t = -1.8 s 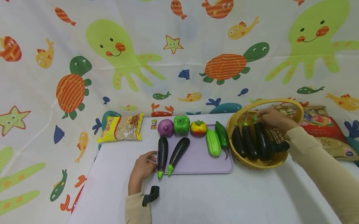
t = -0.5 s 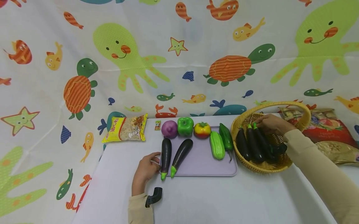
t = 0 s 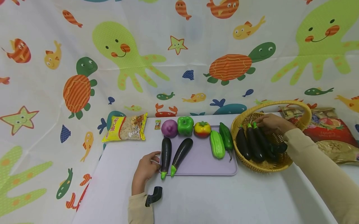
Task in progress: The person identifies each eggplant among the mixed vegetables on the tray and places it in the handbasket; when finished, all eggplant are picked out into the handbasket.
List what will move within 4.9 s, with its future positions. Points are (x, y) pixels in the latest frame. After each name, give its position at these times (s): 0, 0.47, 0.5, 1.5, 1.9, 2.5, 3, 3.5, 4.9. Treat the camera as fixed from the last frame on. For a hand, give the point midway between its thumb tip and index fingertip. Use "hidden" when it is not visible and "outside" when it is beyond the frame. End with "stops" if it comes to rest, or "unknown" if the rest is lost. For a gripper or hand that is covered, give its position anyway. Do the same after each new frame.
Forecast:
dark purple eggplant with green stem: (263, 142) (263, 142) (263, 142) (270, 144) stops
right hand: (254, 124) (254, 123) (254, 123) (259, 123) (250, 147) (200, 167) (171, 170) (169, 173) (181, 168)

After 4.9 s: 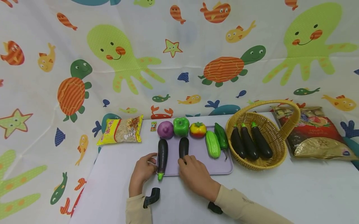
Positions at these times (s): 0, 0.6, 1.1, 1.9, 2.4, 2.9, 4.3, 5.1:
dark purple eggplant with green stem: (184, 152) (182, 152) (183, 154) (185, 159) (184, 160) (188, 162) (252, 173) (264, 146)
right hand: (177, 169) (179, 165) (189, 165) (196, 164) (196, 161) (200, 154) (258, 145) (261, 121)

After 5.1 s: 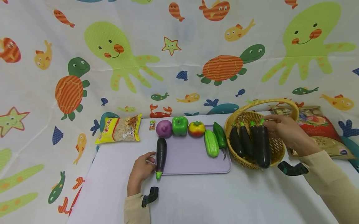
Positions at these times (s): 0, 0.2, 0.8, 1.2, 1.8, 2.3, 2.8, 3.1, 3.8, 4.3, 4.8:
dark purple eggplant with green stem: (263, 145) (263, 143) (259, 140) (256, 140) (256, 140) (255, 139) stops
right hand: (260, 120) (258, 118) (251, 118) (248, 121) (247, 121) (247, 120) (247, 121) (247, 121) (247, 121) (221, 157) (166, 171)

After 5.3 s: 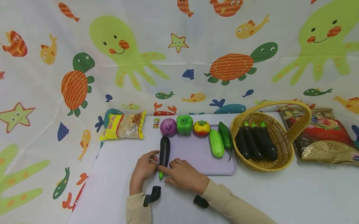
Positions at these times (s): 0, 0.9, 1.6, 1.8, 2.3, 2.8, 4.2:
dark purple eggplant with green stem: (164, 154) (171, 152) (175, 152) (175, 152) (176, 151) (176, 152) (205, 176)
right hand: (158, 176) (170, 171) (182, 165) (183, 164) (185, 156) (187, 153) (215, 149)

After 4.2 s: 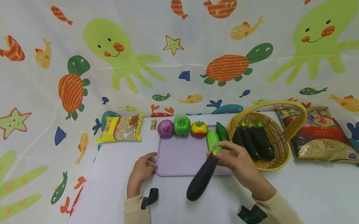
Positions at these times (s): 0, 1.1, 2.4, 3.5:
dark purple eggplant with green stem: (203, 177) (251, 139) (247, 139) (248, 140)
right hand: (212, 150) (245, 117) (240, 117) (240, 119)

